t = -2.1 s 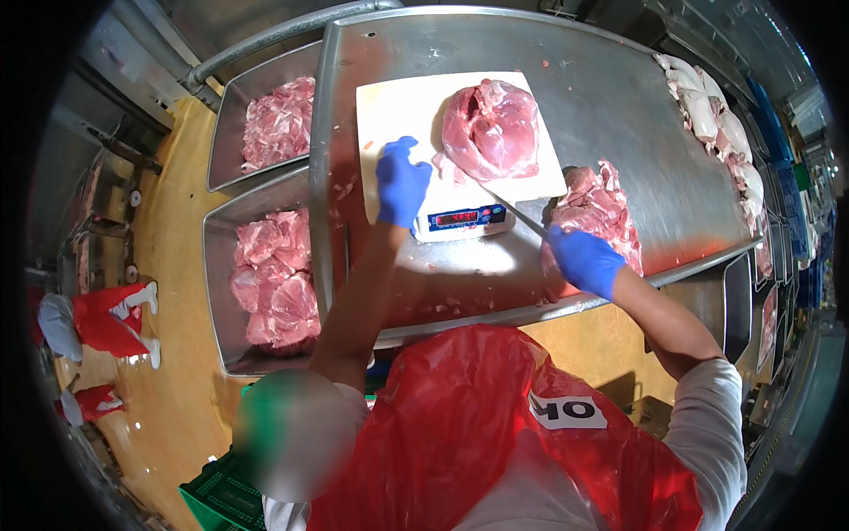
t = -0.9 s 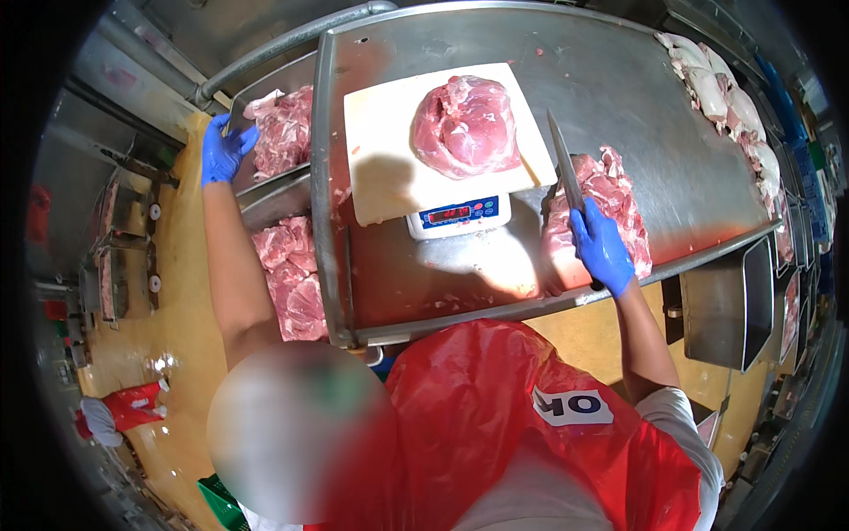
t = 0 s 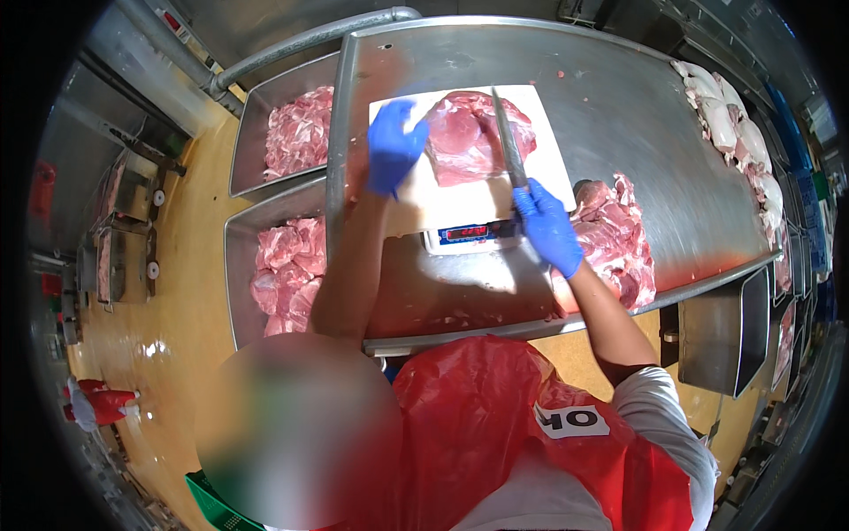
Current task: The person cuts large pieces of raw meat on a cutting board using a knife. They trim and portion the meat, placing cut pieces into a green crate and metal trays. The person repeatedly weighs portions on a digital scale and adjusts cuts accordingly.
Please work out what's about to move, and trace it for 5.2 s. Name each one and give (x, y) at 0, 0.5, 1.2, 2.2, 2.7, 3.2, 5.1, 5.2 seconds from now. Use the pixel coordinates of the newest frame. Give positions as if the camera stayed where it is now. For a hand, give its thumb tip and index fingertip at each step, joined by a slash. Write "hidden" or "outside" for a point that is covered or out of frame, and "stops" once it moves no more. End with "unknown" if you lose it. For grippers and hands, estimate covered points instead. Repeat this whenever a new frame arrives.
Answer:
long knife with black handle: (515, 166) (487, 182) (458, 176) (577, 203) (589, 179) (525, 188) (584, 262) (584, 263)
strip of trimmed meat: hidden (463, 180) (464, 190) (513, 202) (515, 208) (507, 215) (428, 285) (352, 202)
left hand: (426, 131)/(425, 115) (449, 191)/(444, 198) (469, 209)/(469, 206) (475, 226)/(476, 214) (508, 222)/(507, 210) (497, 232)/(496, 225) (410, 273)/(415, 268) (328, 185)/(334, 186)
right hand: (513, 192)/(514, 197) (511, 197)/(508, 189) (491, 190)/(486, 182) (605, 214)/(600, 208) (604, 194)/(607, 190) (540, 192)/(538, 187) (595, 280)/(596, 280) (591, 280)/(594, 281)

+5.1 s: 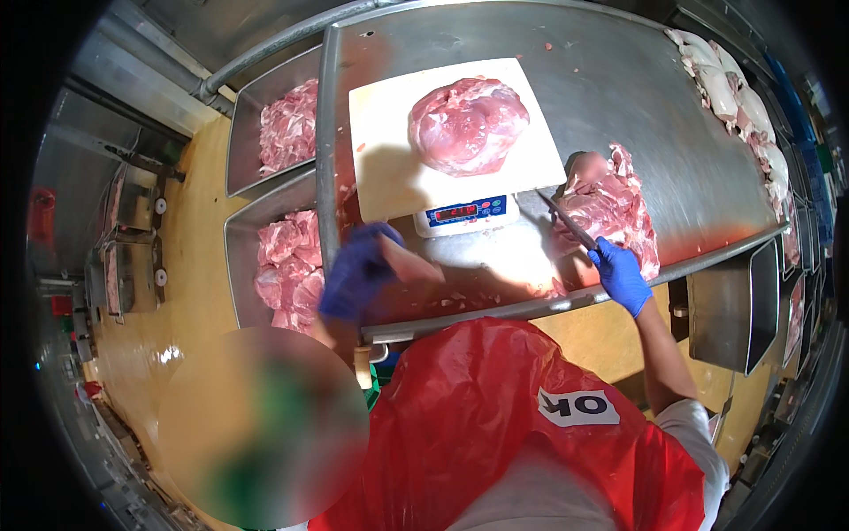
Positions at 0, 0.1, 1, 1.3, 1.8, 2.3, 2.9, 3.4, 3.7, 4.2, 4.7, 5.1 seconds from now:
long knife with black handle: (578, 232) (580, 233) (524, 84) (505, 140) (560, 166) (448, 125) (516, 190) (433, 133) (467, 218) (421, 119) (492, 200) (427, 163)
large round piece of raw meat: (468, 126) (468, 126) (473, 117) (450, 124) stops
strip of trimmed meat: (409, 264) (329, 188) hidden hidden hidden hidden hidden hidden hidden hidden hidden hidden
left hand: (390, 253)/(395, 248) (305, 174)/(311, 174) (442, 122)/(413, 109) (435, 86)/(444, 69) (419, 166)/(413, 134) (417, 156)/(402, 136) (423, 154)/(411, 137) (417, 152)/(411, 150) (407, 152)/(404, 155) (401, 132)/(395, 136) (399, 170)/(394, 178) (393, 166)/(385, 175)
right hand: (591, 250)/(592, 250) (588, 251)/(590, 252) (524, 78)/(514, 85) (505, 154)/(495, 163) (550, 184)/(547, 192) (452, 149)/(461, 149) (516, 220)/(526, 217) (438, 151)/(449, 152) (484, 244)/(488, 232) (422, 137)/(432, 142) (513, 227)/(515, 210) (455, 186)/(455, 175)

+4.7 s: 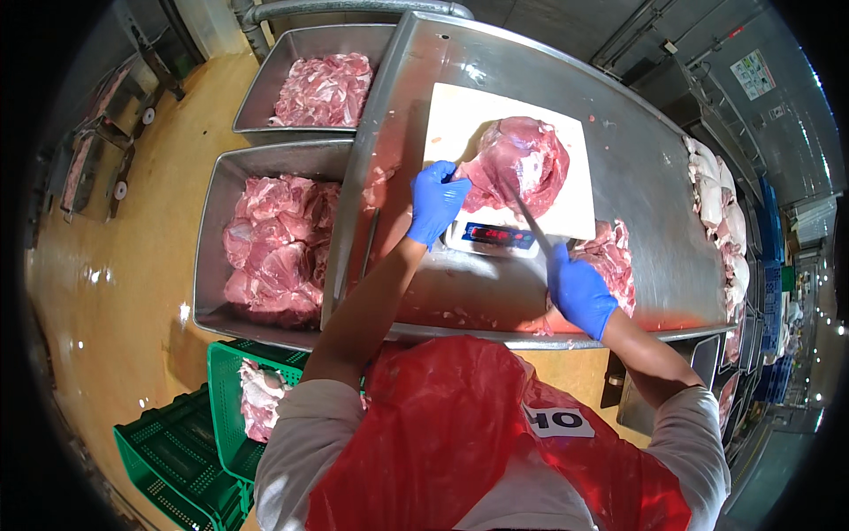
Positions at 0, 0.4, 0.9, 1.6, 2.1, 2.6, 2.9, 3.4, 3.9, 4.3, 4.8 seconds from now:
long knife with black handle: (540, 239) (493, 185) (500, 197) (572, 267) (600, 262) (601, 265) (558, 237) (542, 186) (530, 201) (538, 183) (540, 241)
large round piece of raw meat: (519, 165) (519, 165) (519, 165) (519, 165) (519, 165) (533, 166) (518, 162) (518, 159) (513, 155) (517, 159) (499, 157)
small slice of lean meat: (475, 186) (474, 184) (457, 197) (395, 257) (367, 44) hidden hidden hidden hidden hidden hidden
left hand: (465, 180)/(456, 185) (464, 175)/(452, 180) (440, 202)/(433, 205) (386, 256)/(392, 253) (347, 43)/(348, 46) (542, 171)/(542, 129) (509, 153)/(510, 132) (505, 153)/(500, 141) (489, 146)/(486, 150) (481, 153)/(489, 162) (463, 140)/(466, 134)
right hand: (552, 268)/(556, 254) (512, 215)/(512, 206) (520, 230)/(521, 217) (572, 291)/(577, 287) (590, 282)/(588, 288) (588, 279)/(585, 282) (551, 250)/(547, 256) (535, 199)/(537, 202) (527, 216)/(532, 213) (535, 197)/(537, 198) (534, 261)/(540, 261)

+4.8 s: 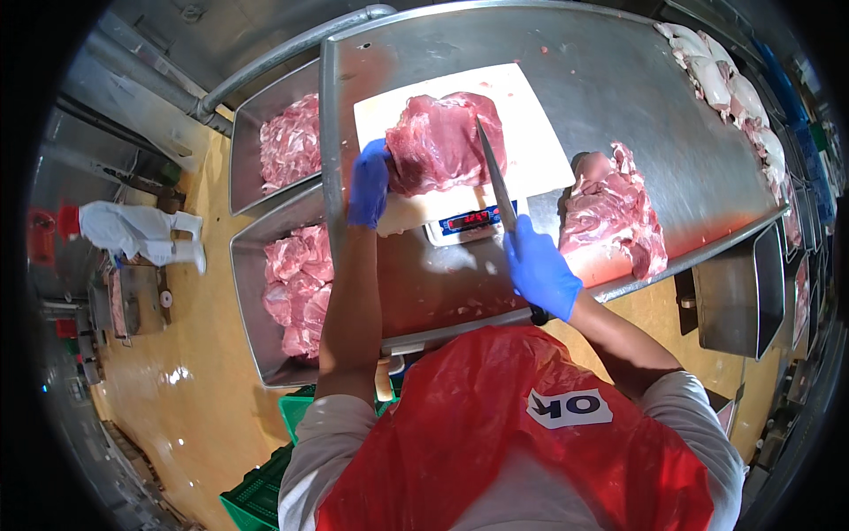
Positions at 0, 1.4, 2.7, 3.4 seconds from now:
long knife with black handle: (507, 212) (478, 188) (454, 121) (454, 211)
large round piece of raw meat: (443, 142) (446, 143) (418, 134) (433, 135)
left hand: (395, 148)/(397, 140) (405, 136)/(403, 107) (430, 179)/(421, 143) (401, 147)/(389, 117)
right hand: (506, 236)/(516, 232) (481, 214)/(492, 212) (456, 124)/(462, 130) (465, 247)/(469, 234)

